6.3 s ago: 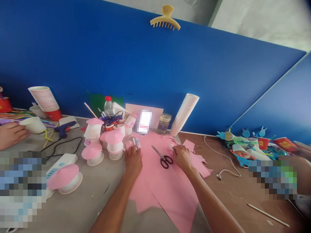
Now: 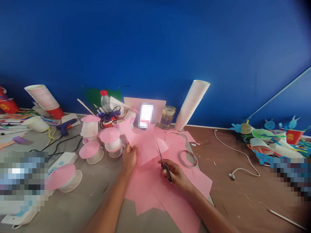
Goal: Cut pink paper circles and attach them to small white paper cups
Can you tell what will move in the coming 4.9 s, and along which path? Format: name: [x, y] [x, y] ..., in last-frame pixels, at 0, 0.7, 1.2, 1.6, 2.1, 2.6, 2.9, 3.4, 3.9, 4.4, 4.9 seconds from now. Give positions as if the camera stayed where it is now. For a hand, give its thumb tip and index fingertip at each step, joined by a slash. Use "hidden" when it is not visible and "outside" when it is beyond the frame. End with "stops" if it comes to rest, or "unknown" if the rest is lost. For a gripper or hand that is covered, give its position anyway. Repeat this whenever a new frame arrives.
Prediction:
black-handled scissors: [164, 164] [164, 166] [165, 164] [166, 165] [165, 165] [165, 163] [165, 163] [176, 155] [183, 152] [186, 150] [183, 152]
pink paper piece: [147, 146] [147, 146] [149, 147] [149, 147] [148, 147] [149, 147] [149, 147] [153, 149] [159, 158] stops
left hand: [138, 145]/[138, 145] [137, 145]/[137, 147] [140, 146]/[140, 148] [141, 147]/[141, 149] [141, 147]/[140, 149] [142, 148]/[143, 149] [142, 147]/[142, 148] [143, 147]/[143, 148] [152, 154]/[150, 155] [152, 156]/[151, 155] [137, 146]/[150, 144]
right hand: [162, 168]/[158, 164] [161, 168]/[159, 166] [162, 163]/[160, 163] [162, 162]/[160, 163] [161, 163]/[161, 163] [163, 163]/[162, 168] [161, 163]/[162, 167] [175, 156]/[170, 152] [178, 152]/[177, 148] [185, 150]/[180, 148] [176, 155]/[178, 150]

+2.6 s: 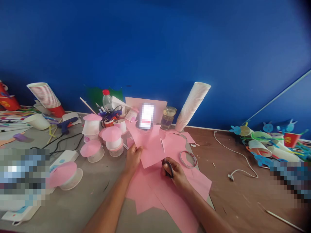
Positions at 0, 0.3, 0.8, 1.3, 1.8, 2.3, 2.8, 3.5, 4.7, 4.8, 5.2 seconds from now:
black-handled scissors: [166, 162] [166, 163] [176, 155] [183, 152] [186, 151] [184, 152] [184, 154] [169, 166] [174, 160] [180, 156] [178, 159]
pink paper piece: [150, 147] [150, 147] [154, 148] [159, 158] [159, 160] [158, 158] [157, 146] [147, 141] [146, 146] [147, 147] [152, 149]
left hand: [143, 148]/[143, 149] [142, 147]/[143, 148] [144, 147]/[144, 148] [153, 153]/[151, 155] [153, 155]/[152, 155] [139, 145]/[151, 144] [145, 147]/[145, 140] [138, 142]/[140, 137] [139, 145]/[140, 142] [140, 146]/[142, 142] [143, 148]/[144, 142]
right hand: [164, 163]/[163, 168] [162, 163]/[163, 167] [176, 156]/[171, 152] [178, 152]/[178, 149] [186, 150]/[180, 148] [177, 155]/[178, 151] [178, 155]/[178, 151] [166, 169]/[164, 165] [172, 160]/[168, 158] [179, 157]/[172, 153] [184, 159]/[171, 160]

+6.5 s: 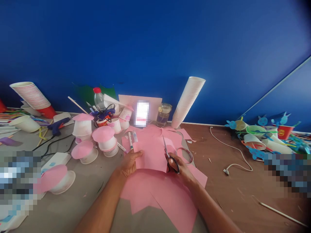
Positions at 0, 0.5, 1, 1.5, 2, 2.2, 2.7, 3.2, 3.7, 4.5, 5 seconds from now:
black-handled scissors: [169, 158] [168, 158] [169, 157] [167, 154] [176, 145] [170, 146] [167, 149] stops
pink paper piece: [150, 151] [150, 151] [149, 151] [138, 140] [138, 140] [145, 143] [154, 149] [157, 166] [158, 176] stops
left hand: [143, 150]/[143, 149] [145, 150]/[143, 150] [143, 149]/[142, 148] [129, 141]/[131, 134] [128, 140]/[132, 134] [135, 142]/[138, 135] [146, 147]/[154, 145] [133, 143]/[133, 141] [139, 150]/[141, 143] [148, 158]/[150, 151] [150, 163]/[151, 154]
right hand: [169, 159]/[167, 166] [166, 160]/[164, 161] [167, 157]/[165, 158] [167, 161]/[166, 151] [174, 154]/[174, 145] [172, 155]/[170, 146] [168, 155]/[168, 162] [168, 158]/[167, 149] [166, 162]/[164, 153] [167, 163]/[163, 153] [173, 154]/[170, 148]

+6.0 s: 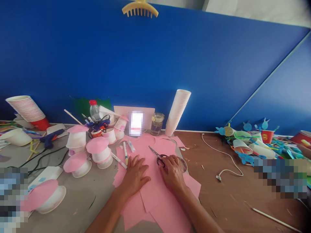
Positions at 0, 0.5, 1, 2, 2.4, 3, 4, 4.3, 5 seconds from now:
thin tape ring: [181, 164] [181, 164] [181, 164] [181, 164] [181, 164] [177, 164] [149, 182] stops
small glue tube: [131, 147] [131, 147] [131, 147] [133, 146] [139, 148] stops
left hand: [148, 177]/[149, 168] [150, 178]/[149, 169] [150, 179]/[148, 171] [150, 177]/[147, 167] [137, 165]/[142, 164] [145, 172]/[148, 168] [141, 165]/[145, 162] [148, 185]/[151, 166] [139, 173]/[148, 171]
right hand: [162, 164]/[161, 159] [160, 167]/[159, 162] [159, 165]/[160, 162] [135, 149]/[135, 147] [142, 145]/[143, 149] [178, 173]/[177, 172] [165, 183]/[159, 174] [174, 172]/[170, 168] [158, 192]/[149, 191]

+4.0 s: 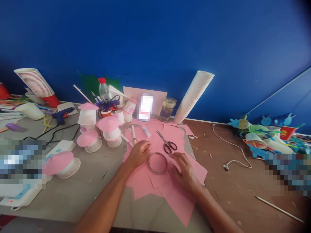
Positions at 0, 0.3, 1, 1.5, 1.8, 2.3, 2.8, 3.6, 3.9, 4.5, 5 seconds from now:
thin tape ring: [157, 163] [158, 162] [157, 163] [156, 163] [161, 163] [178, 156] [184, 152] [175, 153] [168, 159] [163, 162] [159, 161]
pink paper piece: [160, 175] [160, 175] [160, 175] [160, 175] [160, 175] [163, 169] [166, 167] [153, 168] stops
left hand: [150, 147]/[153, 145] [156, 166]/[159, 149] [147, 154]/[156, 154] [144, 153]/[154, 151] [142, 154]/[154, 150] [151, 166]/[158, 162] [162, 172]/[161, 161] [158, 164]/[161, 157] [154, 159]/[158, 155] [145, 152]/[154, 146] [145, 152]/[153, 147]
right hand: [173, 165]/[168, 157] [182, 157]/[178, 152] [165, 172]/[157, 170] [167, 173]/[159, 175] [172, 171]/[166, 173] [190, 157]/[185, 157] [195, 153]/[191, 151] [177, 163]/[172, 160] [171, 169]/[163, 167] [164, 172]/[159, 168] [162, 171]/[156, 171]

